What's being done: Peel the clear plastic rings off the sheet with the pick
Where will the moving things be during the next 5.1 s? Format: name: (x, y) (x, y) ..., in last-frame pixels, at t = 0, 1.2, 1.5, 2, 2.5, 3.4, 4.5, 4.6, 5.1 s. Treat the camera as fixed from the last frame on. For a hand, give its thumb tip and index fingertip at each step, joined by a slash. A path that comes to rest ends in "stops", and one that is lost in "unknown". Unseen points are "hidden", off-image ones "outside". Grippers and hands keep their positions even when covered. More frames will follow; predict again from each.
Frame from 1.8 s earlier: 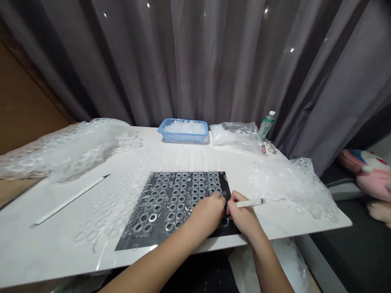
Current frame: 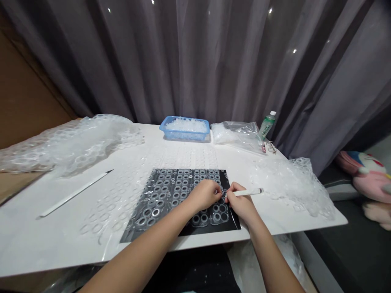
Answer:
short white pick tool: (246, 193) (237, 179) (240, 170) (239, 175) (239, 175) hidden (233, 165) (232, 165) (232, 160)
left hand: (219, 194)/(222, 198) (214, 174)/(215, 179) (210, 155)/(206, 164) (218, 184)/(219, 189) (212, 156)/(207, 165) (214, 158)/(210, 164) (215, 170)/(216, 171) (217, 170)/(215, 172) (214, 160)/(211, 163)
right hand: (229, 194)/(229, 197) (225, 186)/(226, 188) (225, 178)/(228, 180) (224, 179)/(227, 182) (224, 176)/(225, 178) unknown

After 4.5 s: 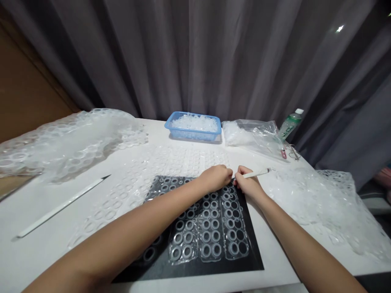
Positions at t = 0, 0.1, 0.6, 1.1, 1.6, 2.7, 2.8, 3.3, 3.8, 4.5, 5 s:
short white pick tool: (251, 174) (251, 174) (251, 168) (246, 164) (249, 162) (245, 161) (246, 161) (247, 161) (247, 160) (244, 160) (243, 160)
left hand: (229, 179)/(229, 180) (231, 179)/(229, 181) (228, 167)/(224, 170) (227, 159)/(227, 161) (228, 153)/(225, 156) (233, 156)/(226, 166) (231, 154)/(224, 164) (229, 164)/(228, 166) (226, 150)/(222, 155) (226, 156)/(227, 158) (226, 153)/(223, 154)
right hand: (236, 176)/(238, 179) (236, 176)/(239, 179) (236, 170)/(238, 173) (233, 169)/(236, 171) (234, 164)/(237, 166) (232, 163)/(235, 167) stops

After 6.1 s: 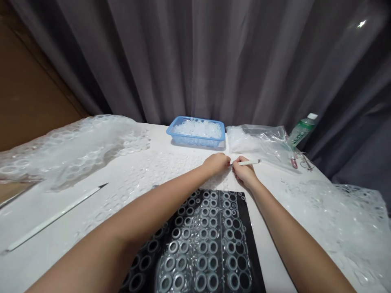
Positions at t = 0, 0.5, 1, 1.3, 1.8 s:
left hand: (228, 166)/(228, 165) (227, 145)/(224, 146) (225, 157)/(229, 152) (226, 160)/(228, 161) (231, 160)/(230, 161)

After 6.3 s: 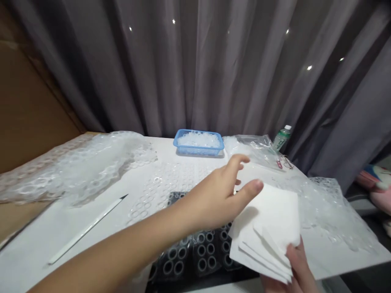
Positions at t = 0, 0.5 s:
folded white paper tissues: (266, 230) (252, 236)
left hand: (264, 192)/(257, 169) (254, 222)/(258, 207)
right hand: (286, 238)/(275, 213) (259, 255)/(260, 220)

